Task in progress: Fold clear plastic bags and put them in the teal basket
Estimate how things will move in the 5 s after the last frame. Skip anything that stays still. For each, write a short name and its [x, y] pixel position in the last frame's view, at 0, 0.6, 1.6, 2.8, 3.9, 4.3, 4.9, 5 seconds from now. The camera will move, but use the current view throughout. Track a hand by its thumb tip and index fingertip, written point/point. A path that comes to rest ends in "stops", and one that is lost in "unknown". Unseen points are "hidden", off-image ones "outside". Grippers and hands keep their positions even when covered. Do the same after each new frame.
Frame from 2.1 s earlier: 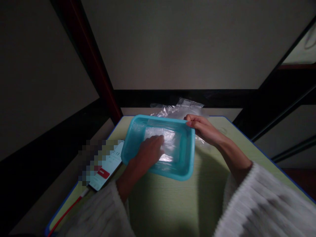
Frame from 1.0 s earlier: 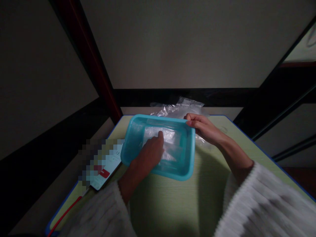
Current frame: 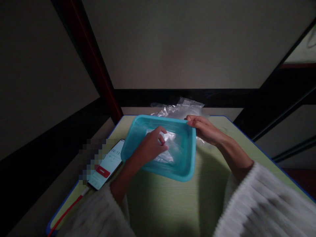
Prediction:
small folded clear plastic bag: [162, 150] [170, 143] [169, 147] [173, 127] [176, 131] [175, 134] [171, 133] [171, 133]
left hand: [166, 147]/[167, 136] [166, 135]/[162, 121] [168, 137]/[166, 120] [159, 132]/[167, 133] [164, 128]/[156, 118] [168, 134]/[157, 114] [164, 131]/[153, 114] [164, 131]/[153, 114]
right hand: [185, 124]/[193, 126] [185, 129]/[192, 129] [182, 126]/[181, 117] [183, 123]/[183, 115] [177, 130]/[179, 112] [176, 131]/[176, 115] [176, 128]/[176, 114] [177, 125]/[176, 113]

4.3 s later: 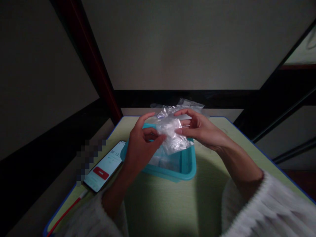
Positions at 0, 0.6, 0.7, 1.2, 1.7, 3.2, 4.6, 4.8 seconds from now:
teal plastic basket: [160, 151] [160, 151] [160, 151] [160, 151] [160, 151] [165, 165] stops
small folded clear plastic bag: [174, 136] [170, 135] [170, 135] [169, 135] [173, 133] [157, 161] [158, 163] [159, 163]
left hand: [167, 136]/[156, 115] [163, 133]/[152, 115] [163, 133]/[152, 115] [164, 134]/[152, 116] [165, 142]/[155, 130] [174, 189]/[177, 190] stops
right hand: [175, 133]/[175, 116] [175, 130]/[175, 115] [176, 127]/[175, 115] [176, 145]/[171, 137] [178, 136]/[171, 127] [174, 163]/[164, 166] [174, 164]/[170, 167] [176, 164]/[175, 167]

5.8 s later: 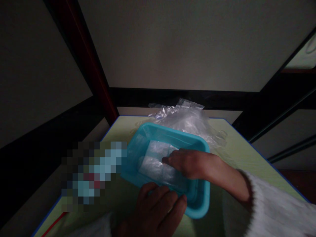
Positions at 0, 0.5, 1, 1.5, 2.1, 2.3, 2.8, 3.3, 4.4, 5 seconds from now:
teal plastic basket: [165, 169] [165, 166] [153, 143] [122, 119] [123, 124] stops
small folded clear plastic bag: [158, 171] [159, 172] [149, 156] hidden hidden hidden hidden hidden hidden hidden
flat clear plastic bag: hidden hidden hidden hidden hidden hidden [189, 130] [194, 132] [197, 169] [189, 184]
left hand: [179, 205]/[183, 201] [177, 205]/[184, 201] [169, 176]/[171, 172] [138, 126]/[136, 126] [136, 129]/[136, 128] [136, 129]/[136, 128] [149, 135]/[148, 132] [173, 165]/[175, 169] [166, 170]/[169, 147] [161, 146]/[175, 155]
right hand: [178, 167]/[166, 167] [178, 160]/[170, 161] [185, 136]/[175, 133] [187, 142]/[180, 143] [184, 148]/[179, 150] [187, 145]/[181, 147] [196, 137]/[196, 130] [211, 132]/[206, 132] [215, 204]/[222, 202] [183, 229]/[167, 203]

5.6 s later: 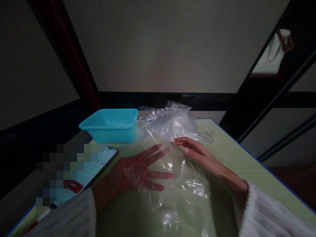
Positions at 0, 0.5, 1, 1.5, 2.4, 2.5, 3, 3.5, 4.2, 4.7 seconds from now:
flat clear plastic bag: [175, 188] [179, 190] [175, 182] [174, 191] [177, 190] [174, 190] [174, 187] [175, 189] [175, 191] [178, 194]
left hand: [145, 157]/[159, 145] [154, 164]/[172, 165] [152, 156]/[160, 151] [144, 149]/[145, 138] [159, 174]/[164, 157] [157, 172]/[161, 156] [155, 168]/[158, 154] [161, 178]/[164, 162] [164, 197]/[167, 162] [170, 198]/[167, 165]
right hand: [182, 149]/[175, 142] [189, 168]/[177, 141] [198, 140]/[196, 131] [163, 187]/[162, 157] [173, 179]/[169, 150] [173, 182]/[168, 151] [183, 233]/[158, 167] [172, 185]/[165, 152] [175, 205]/[166, 155] [184, 193]/[171, 154]

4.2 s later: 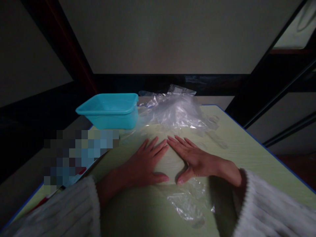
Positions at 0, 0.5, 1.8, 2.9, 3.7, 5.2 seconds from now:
flat clear plastic bag: [177, 174] [180, 176] [175, 175] [175, 173] [178, 162] [170, 168]
left hand: [166, 180]/[169, 147] [172, 180]/[169, 150] [146, 140]/[149, 136] [149, 136]/[150, 137] [156, 135]/[155, 138] [141, 185]/[147, 184]
right hand: [176, 187]/[168, 141] [186, 176]/[173, 140] [175, 151]/[169, 142] [183, 140]/[183, 139] [183, 132]/[183, 134] [182, 149]/[180, 148]

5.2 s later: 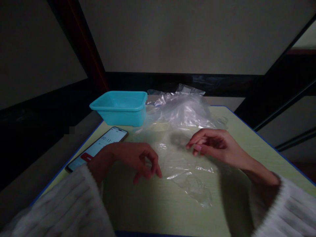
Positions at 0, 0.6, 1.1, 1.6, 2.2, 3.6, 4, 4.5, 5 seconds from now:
flat clear plastic bag: [180, 165] [173, 177] [178, 180] [179, 180] [181, 177] [177, 173] stops
left hand: [152, 179]/[158, 179] [164, 142]/[167, 142] [174, 170]/[182, 156] [178, 175]/[184, 159] [175, 175]/[180, 153] [172, 169]/[176, 148] [171, 168]/[175, 147] [172, 162]/[177, 144] [181, 181]/[182, 168]
right hand: [193, 147]/[190, 147] [177, 183]/[165, 158] [192, 137]/[187, 134] [186, 143]/[177, 135] [198, 135]/[189, 125] [179, 153]/[171, 144] [180, 147]/[179, 132] [183, 152]/[174, 133] [189, 209]/[166, 153]

